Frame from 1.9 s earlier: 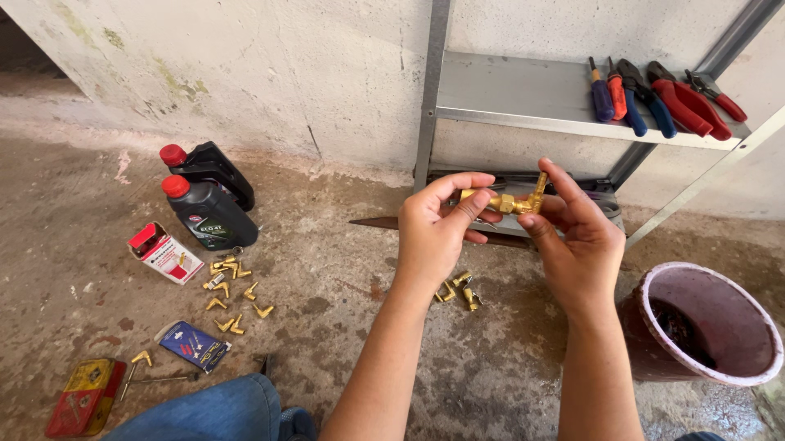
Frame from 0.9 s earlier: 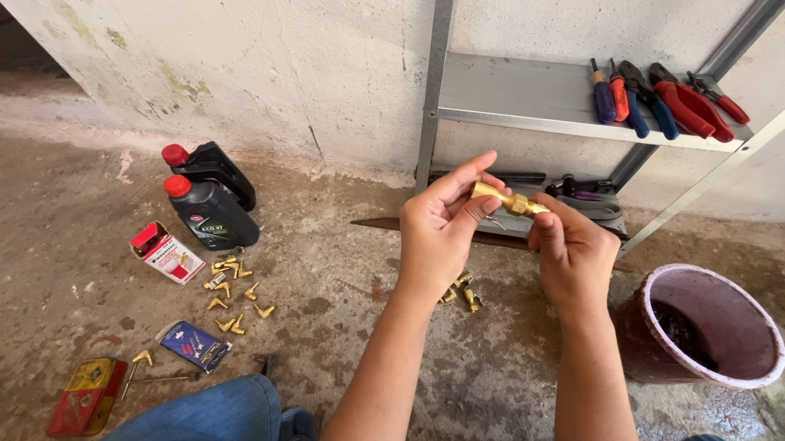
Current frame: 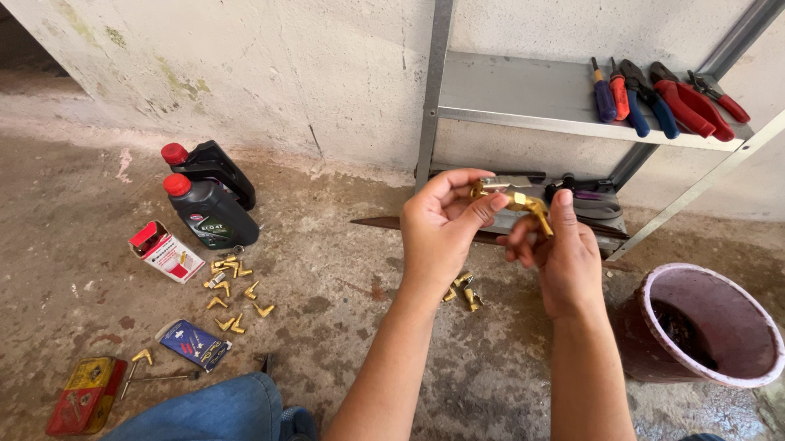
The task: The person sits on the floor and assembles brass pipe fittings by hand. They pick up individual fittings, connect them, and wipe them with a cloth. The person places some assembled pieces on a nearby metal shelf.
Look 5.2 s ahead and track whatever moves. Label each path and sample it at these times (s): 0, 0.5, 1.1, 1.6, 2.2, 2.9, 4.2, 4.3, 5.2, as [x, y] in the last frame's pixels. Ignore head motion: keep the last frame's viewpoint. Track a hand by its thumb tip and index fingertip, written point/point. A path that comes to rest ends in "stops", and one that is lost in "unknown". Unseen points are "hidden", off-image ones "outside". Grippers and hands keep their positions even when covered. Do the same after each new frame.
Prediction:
brass clip chuck and elbow assembly: [513, 198] [507, 194] [495, 192] [494, 189] [494, 191] [505, 212] [446, 244] [447, 245] [437, 243]
left hand: [502, 194]/[493, 175] [494, 196]/[485, 177] [478, 179]/[473, 166] [470, 179]/[466, 164] [466, 178]/[466, 166] [496, 196]/[494, 173] [442, 188]/[418, 212] [442, 191]/[416, 216] [429, 194]/[408, 225]
right hand: [568, 194]/[518, 239] [533, 209]/[510, 217] [521, 211]/[524, 181] [501, 229]/[519, 176] [509, 228]/[516, 187] [556, 223]/[530, 228] [464, 234]/[470, 243] [468, 231]/[472, 242] [478, 222]/[454, 237]

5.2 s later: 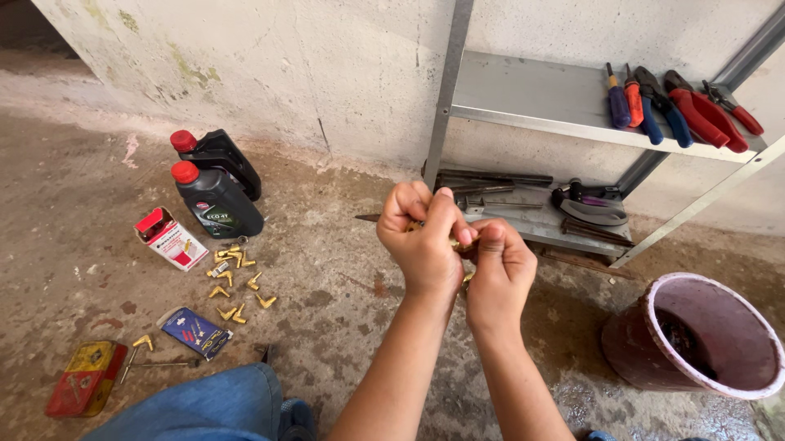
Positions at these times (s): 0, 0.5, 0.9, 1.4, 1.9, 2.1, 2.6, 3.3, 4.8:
brass clip chuck and elbow assembly: [451, 243] [430, 218] [422, 208] [520, 144] [581, 102] [585, 99] [583, 88] [585, 80] [585, 80]
dark patterned cloth: [684, 341] [684, 341] [684, 341] [684, 341] [684, 341] [680, 341] [669, 343] [657, 345] [722, 329]
left hand: [444, 193]/[422, 224] [382, 164]/[403, 189] [400, 157]/[409, 161] [419, 162]/[440, 155] [423, 168]/[419, 157] [427, 181]/[422, 168] [431, 192]/[424, 179] [549, 284]/[546, 266] [752, 308]/[735, 306]
right hand: [492, 224]/[466, 238] [466, 205]/[456, 198] [458, 207]/[438, 198] [550, 158]/[542, 157] [593, 112]/[597, 112] [606, 109]/[599, 108] [613, 96]/[602, 92] [666, 357]/[658, 341] [747, 310]/[698, 304]

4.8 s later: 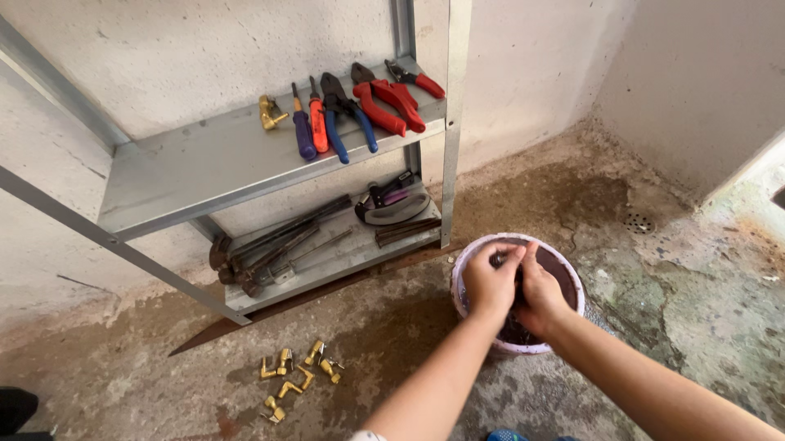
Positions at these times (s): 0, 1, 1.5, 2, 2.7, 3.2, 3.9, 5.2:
dark patterned cloth: [515, 279] [509, 316] [495, 295] [327, 356] [249, 330] [302, 298] [222, 334] outside
brass chuck with silver clip: [285, 360] [285, 360] [285, 360] [285, 360] [285, 360] [294, 350] [221, 343] outside
left hand: [526, 248]/[517, 250] [487, 229]/[498, 261] [471, 235]/[488, 259] [297, 342]/[335, 332] [253, 314]/[271, 343] [313, 357]/[292, 348] [223, 327]/[236, 324] [38, 406]/[61, 350]
right hand: [531, 244]/[503, 254] [493, 284]/[504, 289] [497, 297]/[498, 286] [351, 366]/[348, 335] [281, 289]/[291, 283] [319, 250]/[325, 247] [250, 301]/[248, 277] [141, 398]/[106, 397]

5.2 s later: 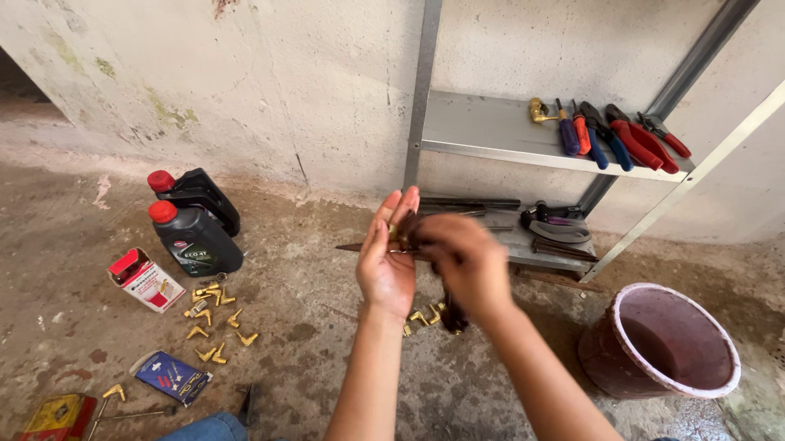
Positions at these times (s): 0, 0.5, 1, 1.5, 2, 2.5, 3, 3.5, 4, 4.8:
dark patterned cloth: [439, 263] [441, 266] [430, 292] [444, 277] [439, 281] [431, 282] [441, 283] [426, 277] [442, 298] [454, 291]
brass chuck with silver clip: [400, 235] [402, 241] [414, 250] [397, 247] [389, 252] [406, 245] [410, 249] [403, 251] [409, 265] [397, 280]
left hand: [376, 219]/[395, 193] [381, 217]/[403, 192] [392, 221]/[421, 196] [370, 235]/[395, 193] [330, 232]/[381, 202] [389, 218]/[387, 203] [372, 226]/[406, 208] [393, 231]/[392, 222] [392, 228]/[413, 200] [385, 269]/[384, 257]
right hand: [432, 248]/[424, 234] [442, 251]/[435, 237] [434, 264]/[437, 252] [437, 259]/[433, 246] [442, 251]/[441, 241] [428, 262]/[435, 244] [428, 264]/[443, 249] [426, 269]/[426, 256] [431, 269]/[432, 256] [461, 250]/[467, 245]

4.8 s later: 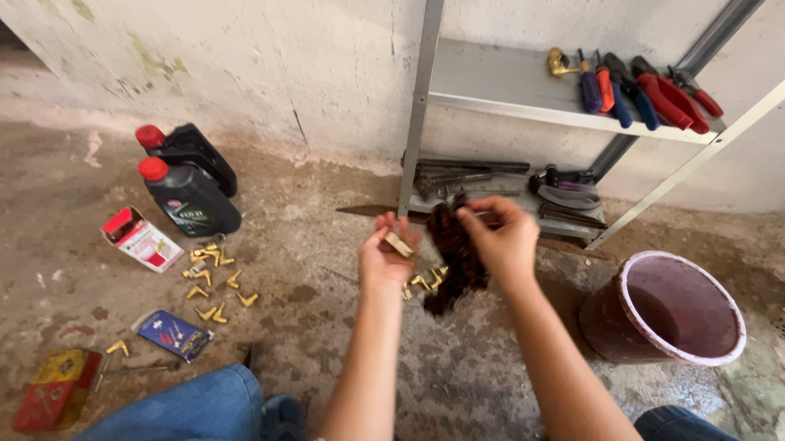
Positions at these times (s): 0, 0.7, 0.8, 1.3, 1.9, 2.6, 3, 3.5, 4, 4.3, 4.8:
dark patterned cloth: [456, 255] [483, 243] [486, 239] [485, 225] [445, 235] [446, 243] [448, 242] [438, 256] [542, 244] [698, 231] [625, 284]
brass chuck with silver clip: [397, 244] hidden hidden hidden hidden hidden hidden [417, 236] [429, 252] [432, 261] [445, 244]
brass elbow fitting: hidden [405, 256] [405, 256] [409, 255] [429, 212] [435, 197] [428, 203] [421, 189] [418, 234] [419, 237] [426, 225]
left hand: [385, 233]/[384, 221] [403, 279]/[405, 263] [396, 268]/[407, 251] [406, 257]/[409, 255] [430, 219]/[433, 214] [441, 203]/[434, 200] [441, 206]/[436, 197] [415, 191]/[419, 188] [409, 202]/[415, 211] [408, 210]/[415, 220] [403, 201]/[419, 213]
right hand: [465, 213]/[471, 207] [496, 209]/[498, 206] [497, 207]/[498, 205] [497, 198]/[499, 197] [449, 223]/[448, 210] [461, 203]/[467, 191] [457, 201]/[460, 186] [441, 220]/[439, 210] [565, 204]/[572, 191] [726, 219]/[730, 206] [564, 255]/[571, 236]

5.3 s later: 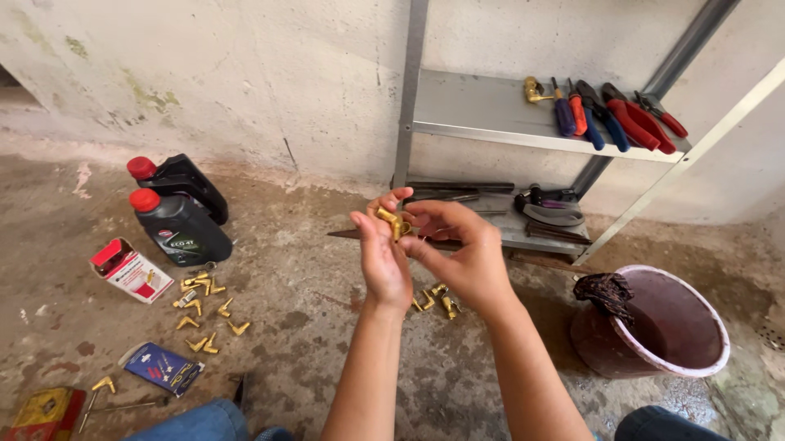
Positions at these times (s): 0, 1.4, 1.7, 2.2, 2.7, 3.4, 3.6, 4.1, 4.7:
brass chuck with silver clip: [395, 223] [396, 222] [435, 202] [413, 205] [438, 138] [484, 18] [481, 28] [475, 4] outside
brass elbow fitting: [404, 228] [437, 229] [474, 216] [483, 234] [504, 62] [562, 2] [549, 11] [550, 9] [569, 4]
left hand: [348, 213]/[393, 206] [309, 248]/[365, 158] [407, 199]/[403, 178] [413, 214]/[405, 205] [420, 133]/[426, 133] [463, 4]/[478, 16] [462, 13]/[478, 18] [469, 3]/outside outside
right hand: [405, 243]/[414, 208] [411, 230]/[416, 214] [450, 206]/[458, 196] [463, 237]/[462, 219] [501, 92]/[474, 69] [571, 25]/outside [555, 33]/outside [554, 30]/outside outside/[549, 20]

